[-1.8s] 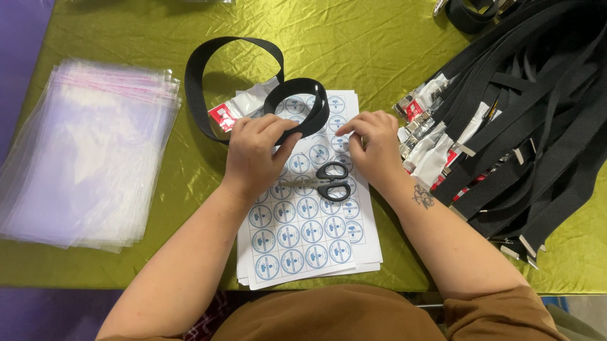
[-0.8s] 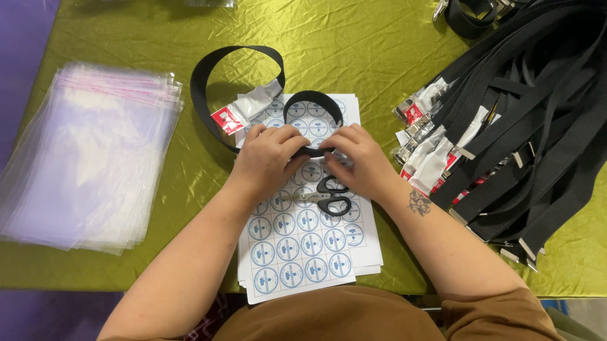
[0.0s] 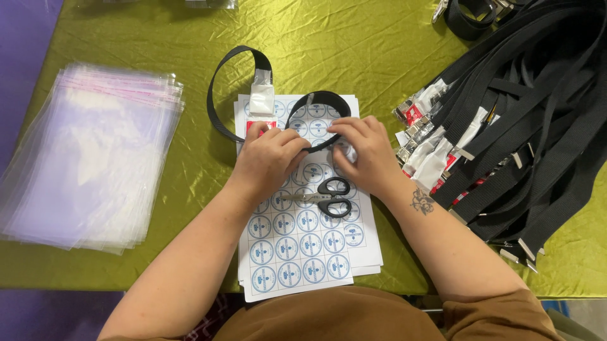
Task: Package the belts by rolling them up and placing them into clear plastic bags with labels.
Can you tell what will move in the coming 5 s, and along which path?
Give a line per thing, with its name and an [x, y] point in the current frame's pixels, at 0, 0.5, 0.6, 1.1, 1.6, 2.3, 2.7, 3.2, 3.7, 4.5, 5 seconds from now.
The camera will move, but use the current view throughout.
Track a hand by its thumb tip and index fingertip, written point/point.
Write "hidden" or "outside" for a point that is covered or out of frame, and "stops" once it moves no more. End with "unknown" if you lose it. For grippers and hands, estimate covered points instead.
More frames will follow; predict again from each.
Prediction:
black belt with buckle and red tag: [294, 114] [300, 114] [300, 115] [303, 113] [303, 119] [307, 118] [313, 114] [317, 116] [308, 116] [309, 119] [304, 122]
left hand: [303, 151]/[305, 146] [291, 141]/[293, 135] [296, 143]/[298, 138] [300, 147]/[304, 141] [252, 121]/[256, 101] [221, 107]/[219, 97] [250, 116]/[244, 108] [252, 115]/[245, 108] [258, 115]/[249, 109] [250, 115]/[241, 109] [263, 121]/[252, 114]
right hand: [337, 145]/[329, 134] [354, 129]/[344, 128] [350, 135]/[341, 130] [344, 136]/[335, 132] [333, 146]/[321, 143] [336, 140]/[323, 133] [325, 143]/[317, 127] [329, 142]/[329, 128] [325, 149]/[314, 139] [326, 148]/[327, 140] [323, 154]/[321, 143]

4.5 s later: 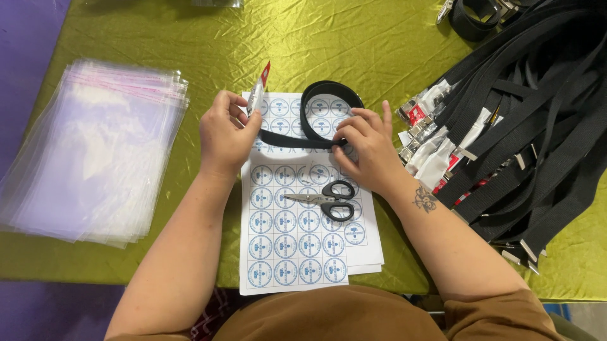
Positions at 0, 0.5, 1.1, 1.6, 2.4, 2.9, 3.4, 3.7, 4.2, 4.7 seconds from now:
left hand: [256, 114]/[247, 108] [269, 120]/[258, 113] [250, 108]/[239, 92] [281, 121]/[278, 109] [261, 121]/[262, 119] [282, 144]/[287, 133] [262, 126]/[264, 120] [281, 144]/[287, 126] [268, 131]/[271, 126] [263, 120]/[244, 95]
right hand: [331, 148]/[332, 140] [328, 154]/[326, 143] [329, 148]/[325, 143] [333, 147]/[324, 144] [329, 148]/[322, 143] [337, 143]/[325, 135] [338, 140]/[328, 138] [350, 138]/[334, 139] [331, 145]/[323, 141] [328, 148]/[336, 120]

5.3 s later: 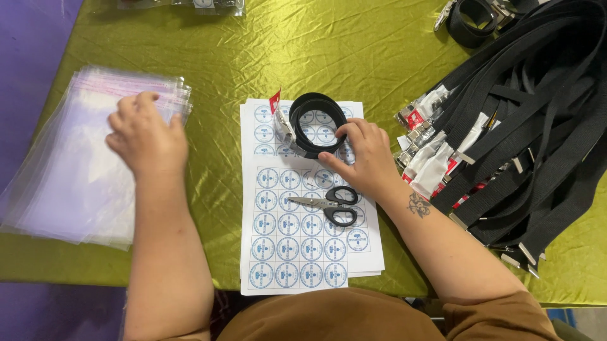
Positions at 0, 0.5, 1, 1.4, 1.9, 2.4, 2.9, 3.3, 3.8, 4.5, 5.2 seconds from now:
black belt with buckle and red tag: [313, 124] [311, 124] [312, 123] [317, 121] [325, 119] [333, 122] [335, 122] [333, 122] [336, 120] [345, 108] [316, 146]
clear plastic bag: [100, 161] [103, 156] [86, 103] [129, 50] [217, 101] [234, 100] [247, 91] [247, 91] [241, 87] [244, 76] [269, 76]
left hand: [179, 118]/[161, 100] [147, 134]/[145, 132] [75, 91]/[65, 98] [190, 90]/[190, 93] [283, 140]/[280, 127] [297, 147]/[297, 124] [302, 146]/[293, 120] [278, 122]/[282, 120] [266, 129]/[268, 119] [262, 118]/[260, 105] [257, 119]/[270, 96]
right hand: [321, 155]/[337, 138] [323, 154]/[336, 138] [324, 153]/[336, 137] [323, 153]/[343, 138] [330, 149]/[351, 143] [333, 144]/[353, 139] [332, 146]/[351, 143] [337, 143]/[350, 121] [347, 139]/[348, 120] [359, 130]/[365, 115] [330, 155]/[333, 140]

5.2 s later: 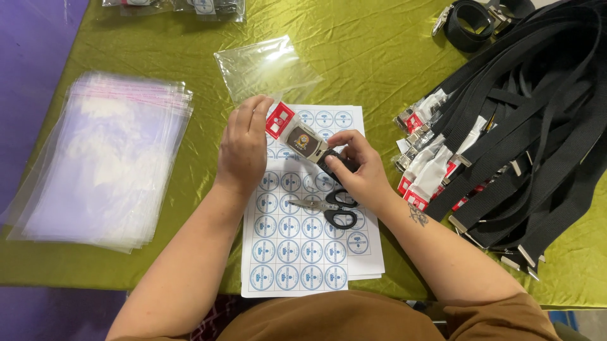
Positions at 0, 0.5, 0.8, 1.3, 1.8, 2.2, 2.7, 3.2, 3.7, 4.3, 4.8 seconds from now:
black belt with buckle and red tag: [315, 149] [327, 147] [329, 146] [331, 138] [329, 140] [333, 130] [315, 144] [306, 136] [297, 128] [313, 119] [315, 124]
clear plastic bag: [268, 81] [280, 87] [269, 78] [275, 89] [286, 92] [284, 92] [266, 95] [273, 107] [272, 103] [295, 99] [292, 103]
left hand: [257, 123]/[269, 99] [280, 127]/[299, 102] [298, 142]/[321, 121] [289, 139]/[307, 108] [310, 154]/[334, 131] [250, 123]/[224, 100] [286, 126]/[297, 115] [285, 123]/[298, 119] [269, 118]/[283, 110] [308, 140]/[311, 118] [324, 169]/[311, 115]
right hand: [330, 158]/[333, 142] [339, 146]/[341, 131] [341, 146]/[351, 117] [347, 140]/[356, 108] [345, 144]/[367, 110] [351, 146]/[356, 120] [324, 161]/[363, 119] [315, 180]/[347, 134] [319, 166]/[316, 148] [328, 163]/[323, 154] [326, 171]/[321, 159]

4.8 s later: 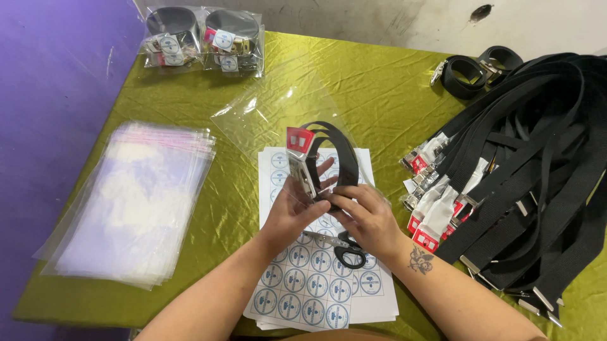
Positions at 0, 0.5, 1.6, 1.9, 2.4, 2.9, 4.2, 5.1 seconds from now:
black belt with buckle and red tag: [322, 166] [331, 160] [311, 169] [317, 169] [317, 169] [318, 167] [324, 164] [292, 159]
clear plastic bag: [302, 147] [328, 155] [316, 168] [323, 179] [324, 180] [327, 183] [338, 173] [319, 165]
left hand: [331, 206]/[318, 157] [344, 222]/[340, 171] [308, 181]/[309, 150] [323, 191]/[326, 166] [320, 188]/[328, 162] [327, 198]/[324, 157] [331, 196]/[311, 162] [255, 173]/[246, 176]
right hand: [333, 208]/[328, 197] [349, 199]/[342, 193] [326, 208]/[334, 190] [331, 210]/[327, 202] [335, 206]/[329, 197] [331, 212]/[326, 207] [337, 199]/[338, 193] [375, 174]/[372, 157]

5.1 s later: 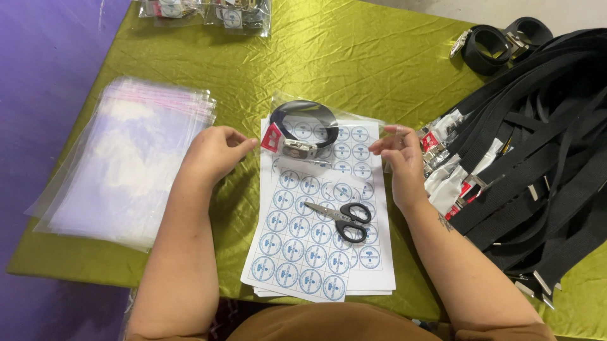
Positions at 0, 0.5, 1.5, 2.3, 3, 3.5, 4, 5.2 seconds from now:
clear plastic bag: [327, 135] [329, 134] [333, 118] stops
black-handled scissors: [342, 219] [342, 219] [342, 219] [342, 219] [353, 189] [345, 193] [340, 194] [339, 192]
trimmed sheet of blue round labels: [305, 237] [305, 237] [305, 237] [328, 224] [322, 222] stops
single cut-out blue label: [342, 192] [342, 192] [348, 192] [340, 172] [306, 137] [316, 155] stops
left hand: [257, 141]/[248, 144] [269, 161]/[261, 155] [287, 176]/[282, 171] [333, 172]/[329, 159] [307, 141]/[304, 140] [320, 152]/[315, 154] [322, 159]/[308, 164] [322, 161]/[310, 163]
right hand: [386, 149]/[383, 131] [384, 142]/[405, 129] [339, 194]/[341, 175] [352, 169]/[357, 164] [347, 208]/[344, 193] [349, 223]/[327, 205] [343, 213]/[326, 200] [338, 206]/[329, 205]

